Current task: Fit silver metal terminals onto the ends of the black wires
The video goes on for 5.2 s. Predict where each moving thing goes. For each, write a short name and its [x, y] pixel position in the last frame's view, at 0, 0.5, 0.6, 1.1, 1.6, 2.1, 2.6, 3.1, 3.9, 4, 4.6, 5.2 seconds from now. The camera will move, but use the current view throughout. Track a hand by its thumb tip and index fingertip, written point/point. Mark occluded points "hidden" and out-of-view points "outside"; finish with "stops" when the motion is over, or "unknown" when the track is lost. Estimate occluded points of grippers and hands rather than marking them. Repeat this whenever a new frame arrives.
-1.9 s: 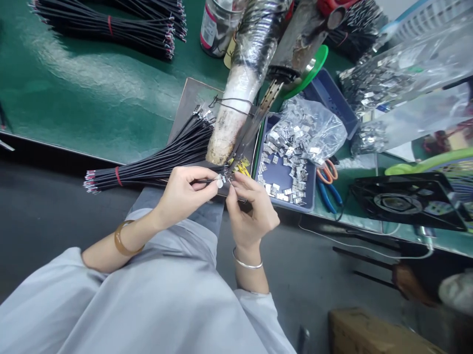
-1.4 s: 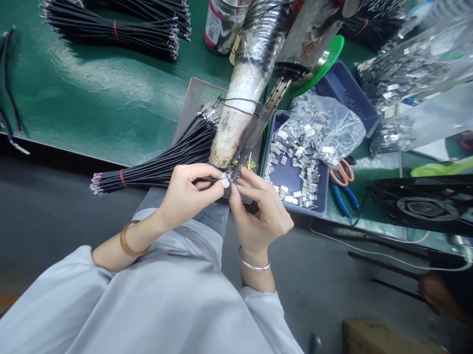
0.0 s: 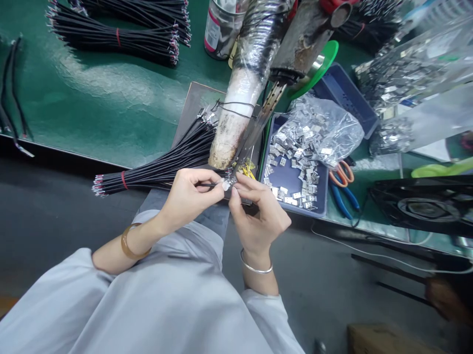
black wire: [206, 184] [206, 211] [203, 208] hidden hidden hidden hidden hidden hidden hidden hidden hidden
black wire: hidden hidden hidden hidden [220, 194] [211, 190] [210, 194] [205, 192] [204, 187] [204, 187] [204, 196] [204, 189]
silver metal terminal: [230, 182] [225, 209] [225, 204] hidden hidden hidden hidden hidden hidden hidden hidden hidden
thin solder wire: [251, 157] [284, 172] [290, 174] hidden hidden hidden hidden hidden hidden hidden [291, 176] hidden
left hand: [225, 186]/[227, 195] [218, 215]/[215, 225] [216, 210]/[216, 218] [204, 163]/[208, 170] [224, 196]/[230, 201] [223, 191]/[225, 195] [224, 195]/[228, 199] [222, 197]/[222, 204] [224, 189]/[224, 198] [224, 190]/[224, 198] [225, 204]/[221, 209] [224, 198]/[221, 200]
right hand: [232, 188]/[231, 196] [311, 201]/[325, 184] [289, 186]/[292, 189] [278, 166]/[282, 169] [285, 177]/[285, 187] [233, 192]/[231, 194] [231, 194]/[231, 196] [227, 194]/[223, 196] [228, 203]/[227, 205] [225, 205]/[223, 207] [281, 193]/[276, 200] [281, 170]/[283, 172]

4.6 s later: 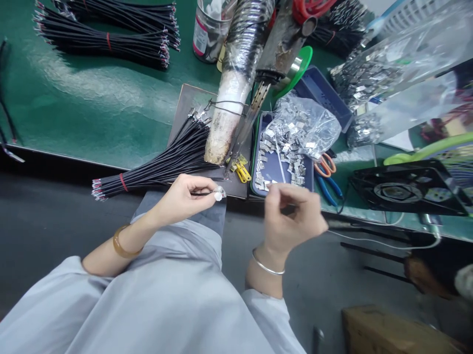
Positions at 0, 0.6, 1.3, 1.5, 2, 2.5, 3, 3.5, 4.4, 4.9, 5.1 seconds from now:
black wire: [202, 192] [202, 185] [203, 183] [202, 181] [203, 181] [206, 176] [205, 178] [205, 179] [206, 184] stops
silver metal terminal: hidden hidden [243, 181] [228, 183] [228, 179] [233, 171] [228, 176] [228, 176] [228, 180] [227, 179] [230, 183]
thin solder wire: [281, 167] hidden hidden hidden hidden hidden [245, 152] [247, 151] [244, 153] [244, 154] [241, 163]
left hand: [222, 198]/[219, 203] [221, 192]/[219, 194] [223, 188]/[218, 191] [223, 188]/[219, 191] [223, 184]/[223, 189] [222, 178]/[224, 185] [223, 180]/[225, 185] [222, 181]/[225, 186] [221, 186]/[228, 190] [222, 183]/[229, 189] [221, 187]/[229, 191]
right hand: [273, 183]/[269, 190] [272, 165]/[273, 167] [248, 187]/[247, 192] [232, 195]/[230, 198] [230, 189]/[231, 196] [231, 184]/[228, 194] [231, 187]/[230, 195] [228, 186]/[229, 194] [228, 185]/[228, 191] [226, 187]/[227, 195] [236, 184]/[239, 190]

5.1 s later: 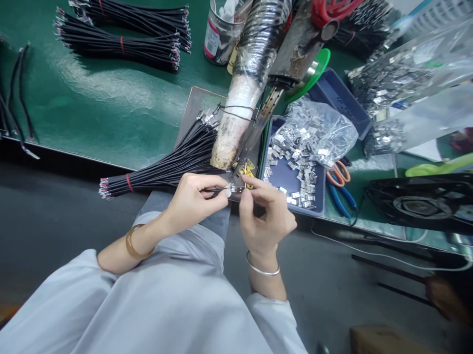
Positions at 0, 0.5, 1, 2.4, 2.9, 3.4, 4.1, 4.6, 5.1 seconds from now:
thin solder wire: [248, 168] [238, 190] hidden hidden hidden [269, 208] hidden hidden hidden
left hand: [226, 192]/[234, 197] [225, 193]/[233, 200] [224, 182]/[233, 188] [224, 188]/[232, 193] [208, 167]/[209, 177] [208, 159]/[210, 171] [210, 184]/[209, 192] [209, 180]/[206, 188] [207, 187]/[209, 193]
right hand: [241, 189]/[244, 196] [244, 194]/[241, 197] [235, 188]/[233, 195] [244, 199]/[244, 203] unknown

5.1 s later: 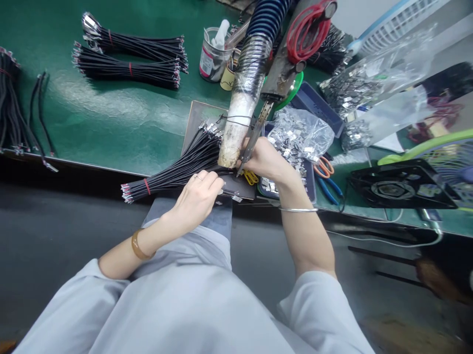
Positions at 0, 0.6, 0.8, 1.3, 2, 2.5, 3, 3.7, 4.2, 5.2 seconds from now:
black wire: hidden [227, 205] [227, 198] [222, 193] [217, 186] [218, 190] [217, 191] [216, 183] stops
silver metal terminal: hidden hidden hidden [282, 168] [264, 182] [238, 183] [235, 185] [241, 181] stops
left hand: [215, 186]/[217, 192] [226, 202]/[225, 207] [233, 203]/[232, 207] [234, 200]/[231, 203] [237, 189]/[231, 193] [237, 190]/[233, 197] [235, 194]/[230, 200] [237, 186]/[235, 190] [237, 182]/[239, 184] [238, 185]/[240, 189]
right hand: [229, 162]/[232, 161] [236, 156]/[242, 156] [277, 159]/[284, 163] [288, 171]/[291, 178] [266, 185]/[262, 189] [240, 188]/[237, 190] [238, 193]/[235, 197] [246, 193]/[246, 194] [240, 188]/[241, 190] [240, 188]/[240, 191]

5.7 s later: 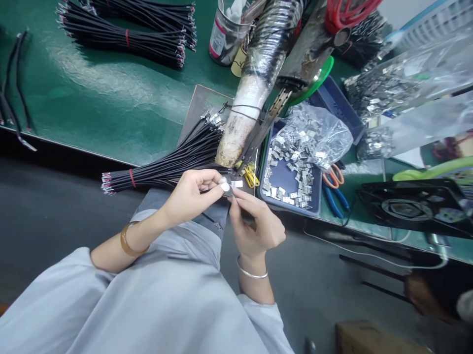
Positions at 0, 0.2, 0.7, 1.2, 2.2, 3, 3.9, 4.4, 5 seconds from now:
black wire: [208, 185] [211, 184] [211, 178] [212, 181] [210, 182] [214, 181] [200, 196] hidden hidden
silver metal terminal: [236, 184] [236, 183] [239, 175] [238, 179] [237, 184] [238, 176] [217, 190] hidden hidden
left hand: [231, 189]/[225, 197] [233, 189]/[232, 196] [235, 181]/[237, 183] [235, 185]/[238, 188] [226, 186]/[228, 193] [228, 178]/[232, 186] [217, 190]/[217, 194] [216, 172]/[216, 179] [227, 190]/[227, 195]
right hand: [231, 198]/[231, 200] [236, 188]/[235, 191] [238, 181]/[236, 186] [237, 187]/[236, 194] [248, 194]/[251, 193] [237, 182]/[235, 186] [307, 190]/[306, 181] [289, 166]/[285, 168] [299, 168]/[302, 175]

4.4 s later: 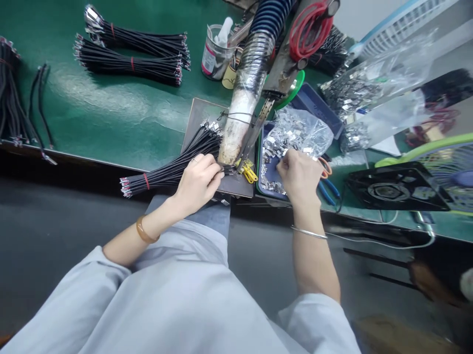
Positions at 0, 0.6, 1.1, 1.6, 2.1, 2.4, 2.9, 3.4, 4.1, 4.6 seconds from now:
silver metal terminal: hidden hidden [238, 178] [242, 179] [250, 183] [243, 181] [242, 177] stops
left hand: [219, 171]/[219, 178] [230, 186]/[230, 191] [234, 185]/[234, 189] [233, 183]/[229, 192] [235, 185]/[235, 187] [235, 185]/[230, 189] [239, 181]/[235, 186] [235, 175]/[234, 182] [236, 178]/[237, 182] [236, 180]/[236, 184]
right hand: [282, 162]/[279, 165] [290, 163]/[294, 169] [240, 183]/[238, 186] [243, 185]/[241, 185] [251, 190]/[250, 192] [244, 188]/[244, 188] [237, 188]/[238, 194] [239, 180]/[239, 183] stops

